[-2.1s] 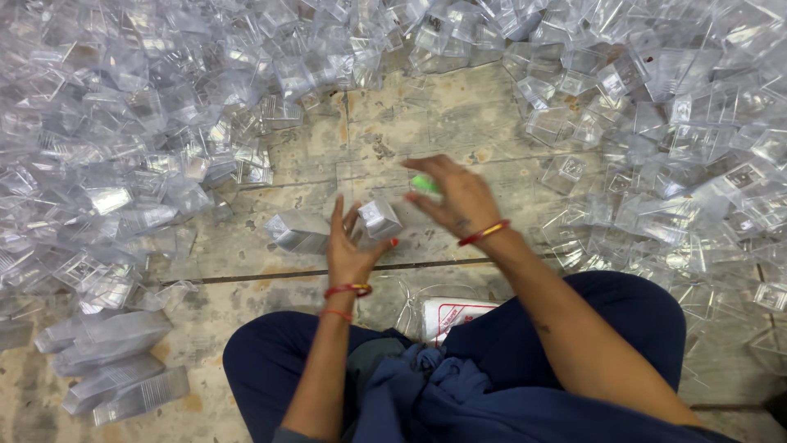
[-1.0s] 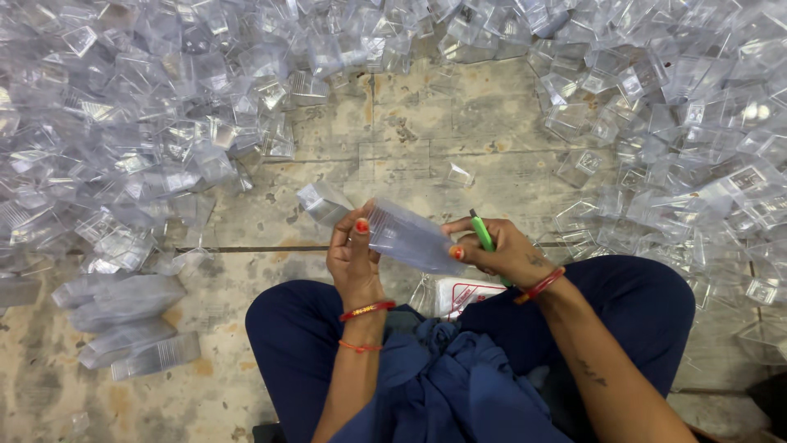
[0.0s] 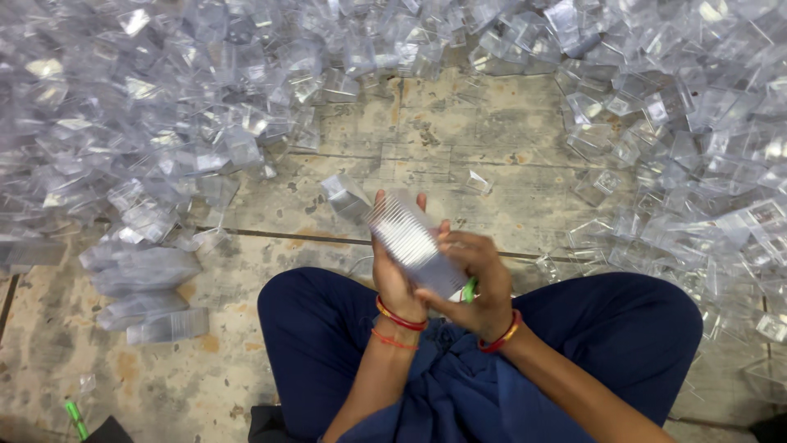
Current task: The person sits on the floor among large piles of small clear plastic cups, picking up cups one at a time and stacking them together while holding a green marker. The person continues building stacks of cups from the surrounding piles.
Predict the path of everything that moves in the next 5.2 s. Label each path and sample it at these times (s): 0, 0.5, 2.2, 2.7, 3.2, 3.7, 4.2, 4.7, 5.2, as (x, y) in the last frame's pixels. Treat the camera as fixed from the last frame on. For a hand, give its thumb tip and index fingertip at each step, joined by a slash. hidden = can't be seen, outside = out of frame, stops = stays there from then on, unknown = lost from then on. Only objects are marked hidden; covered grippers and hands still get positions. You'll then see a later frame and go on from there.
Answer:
green cutter pen: (469, 289) (475, 252) (432, 272) (421, 279) (614, 191) (501, 225) (484, 179) (497, 170) (460, 244)
stack of clear plastic cups: (416, 246) (389, 251) hidden hidden hidden (177, 343) stops
stack of clear plastic cups: hidden hidden hidden hidden hidden (468, 208) (421, 221) (423, 251) (434, 273)
small clear plastic cup: (477, 183) (477, 183) (477, 183) (477, 183) (477, 183) (481, 177) (485, 171) (489, 165) hidden
left hand: (374, 223)/(388, 191) (456, 275)/(332, 226) unknown
right hand: (419, 292)/(449, 249) (470, 254)/(447, 216) (431, 282)/(426, 266) (422, 283)/(419, 265) (590, 192)/(586, 176) (482, 189)/(469, 199) (465, 188)/(465, 164) (477, 175)/(486, 169) (437, 241)/(436, 250)

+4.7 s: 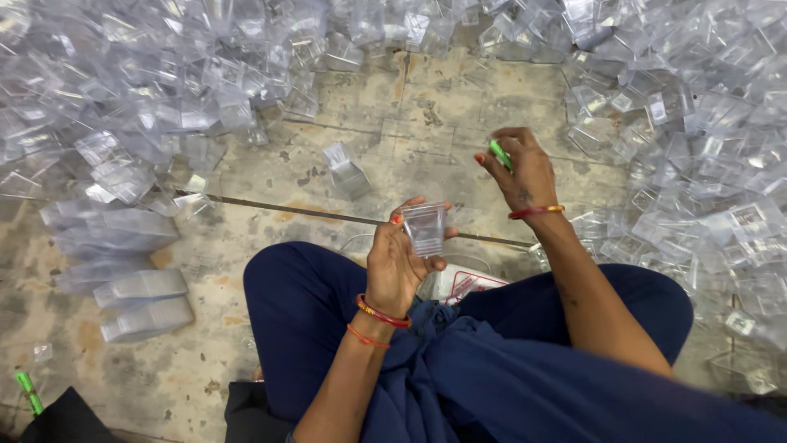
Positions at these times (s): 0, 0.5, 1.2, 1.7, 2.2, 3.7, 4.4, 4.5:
green cutter pen: (500, 155) (461, 226) (598, 128) (470, 220) (629, 163) (533, 193) (488, 186) (510, 146)
stack of clear plastic cups: (424, 230) (432, 254) (406, 262) (445, 257) (442, 235) (439, 231) (447, 218) (446, 215)
left hand: (396, 217)/(424, 198) (415, 224)/(429, 206) (388, 233)/(411, 228) (440, 239)/(437, 215) (452, 213)/(447, 207) (444, 205)/(447, 186) (445, 190)/(455, 188) (448, 185)/(456, 186)
right hand: (481, 159)/(490, 154) (439, 221)/(436, 231) (572, 138)/(598, 122) (454, 226)/(440, 205) (604, 158)/(605, 155) (504, 179)/(490, 177) (467, 180)/(457, 176) (485, 149)/(481, 144)

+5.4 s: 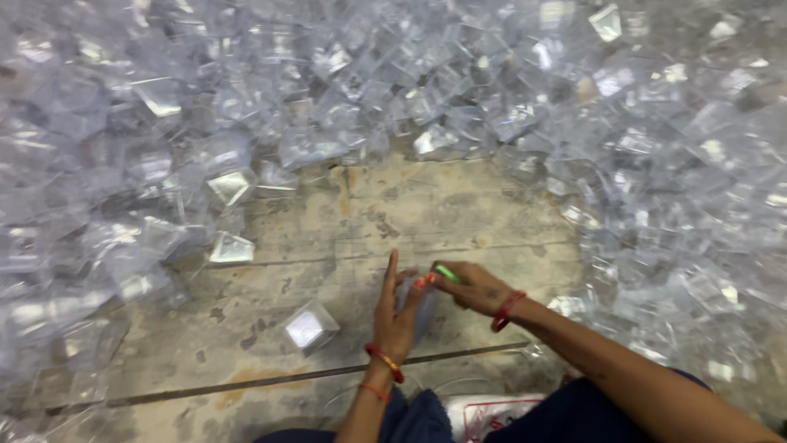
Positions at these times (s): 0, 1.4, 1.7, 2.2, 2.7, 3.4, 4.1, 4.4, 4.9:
green cutter pen: (446, 273) (369, 411) (333, 413) (346, 415) (352, 415) (392, 422) (421, 411) (416, 347) (390, 336)
stack of clear plastic cups: (416, 308) outside outside outside outside outside outside (425, 418) (418, 399)
left hand: (421, 286)/(401, 257) outside/(380, 429) (333, 434)/(365, 427) (350, 438)/(381, 440) outside/(352, 439) outside outside/(423, 441) (423, 391)/(425, 374) (423, 379)/(413, 347)
right hand: (431, 276)/(429, 275) (510, 326)/(573, 282) (498, 256)/(522, 219) (645, 285)/(666, 300) (632, 298)/(672, 294) (643, 356)/(685, 369) (506, 264)/(494, 237) (453, 335)/(444, 315) (464, 338)/(445, 333)

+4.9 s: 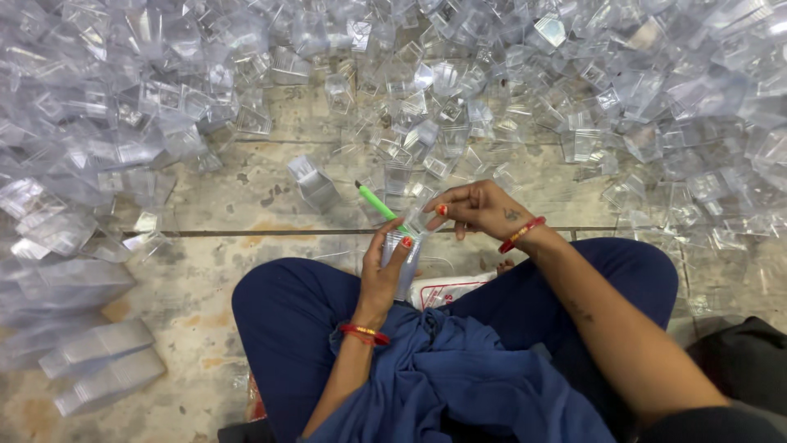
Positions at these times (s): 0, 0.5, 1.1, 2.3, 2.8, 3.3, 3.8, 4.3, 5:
green cutter pen: (382, 208) (385, 222) (374, 229) (377, 201) (378, 187) (376, 183) (376, 182) (365, 180) (403, 189)
stack of clear plastic cups: (402, 261) (407, 261) (403, 264) (408, 232) (408, 215) (408, 213) (410, 216) (403, 209) (430, 218)
left hand: (407, 243)/(403, 222) (419, 255)/(409, 223) (413, 252)/(393, 226) (417, 223)/(395, 194) (423, 214)/(402, 183) (419, 207)/(400, 179) (417, 207)/(402, 180) (410, 202)/(393, 175) (452, 222)/(427, 192)
right hand: (444, 209)/(429, 207) (421, 238)/(420, 248) (415, 212)/(425, 207) (428, 185)/(424, 193) (437, 205)/(446, 177) (427, 168)/(424, 175) (428, 171)/(421, 180) (417, 183)/(409, 182) (414, 204)/(407, 190)

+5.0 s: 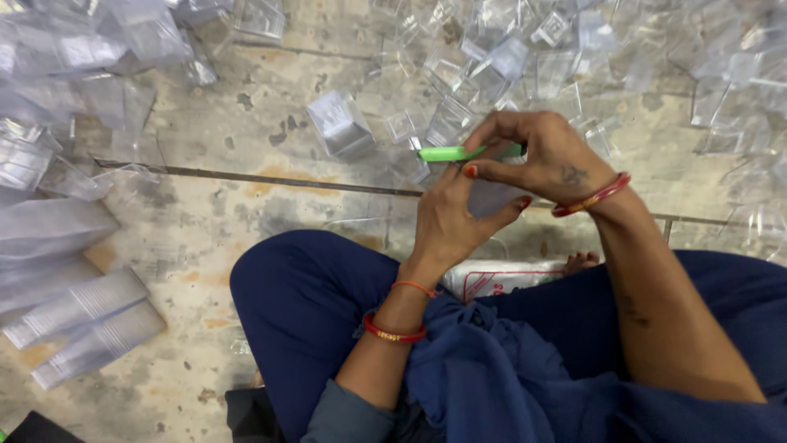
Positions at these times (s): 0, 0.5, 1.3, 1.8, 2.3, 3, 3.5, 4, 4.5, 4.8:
green cutter pen: (467, 153) (608, 102) (518, 139) (508, 142) (511, 196) (511, 196) (511, 196) (511, 196) (489, 167) (529, 113)
stack of clear plastic cups: (494, 191) (496, 176) (454, 183) (459, 169) (450, 177) (450, 183) (449, 184) (449, 181) (456, 190) (447, 170)
left hand: (524, 203)/(496, 153) (514, 190)/(490, 127) (460, 169)/(457, 127) (470, 189)/(442, 136) (461, 204)/(448, 148) (460, 209)/(451, 153) (458, 212)/(449, 154) (459, 207)/(442, 149) (462, 214)/(441, 148) (466, 200)/(409, 126)
right hand: (476, 171)/(469, 147) (601, 34)/(590, 39) (511, 111)/(491, 108) (517, 150)/(511, 138) outside outside outside outside (496, 182)/(504, 151) (519, 134)/(523, 118)

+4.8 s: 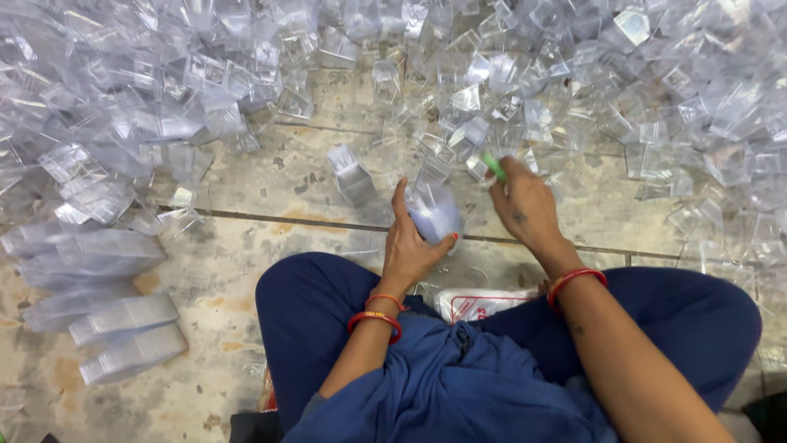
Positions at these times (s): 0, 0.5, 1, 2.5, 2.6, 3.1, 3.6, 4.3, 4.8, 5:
green cutter pen: (496, 169) (518, 152) (522, 147) (416, 165) (403, 180) (494, 159) (488, 180) (499, 184) (495, 176) (482, 199)
stack of clear plastic cups: (434, 213) (442, 239) (424, 218) (438, 237) (434, 246) (438, 227) (441, 227) (433, 222) (425, 231) (421, 226)
left hand: (451, 237)/(403, 179) (455, 228)/(430, 178) (426, 207)/(426, 172) (453, 234)/(440, 196) (452, 235)/(438, 199) (452, 234)/(439, 180) (456, 239)/(437, 179) (413, 211)/(437, 185) (418, 206)/(422, 178) (418, 206)/(409, 173)
right hand: (492, 187)/(494, 176) (489, 160)/(486, 155) (506, 169)/(513, 153) (421, 178)/(411, 165) (413, 182)/(411, 173) (476, 171)/(475, 166) (466, 190)/(459, 184) (470, 203)/(466, 201) (488, 185)/(473, 178) (492, 215)/(479, 191)

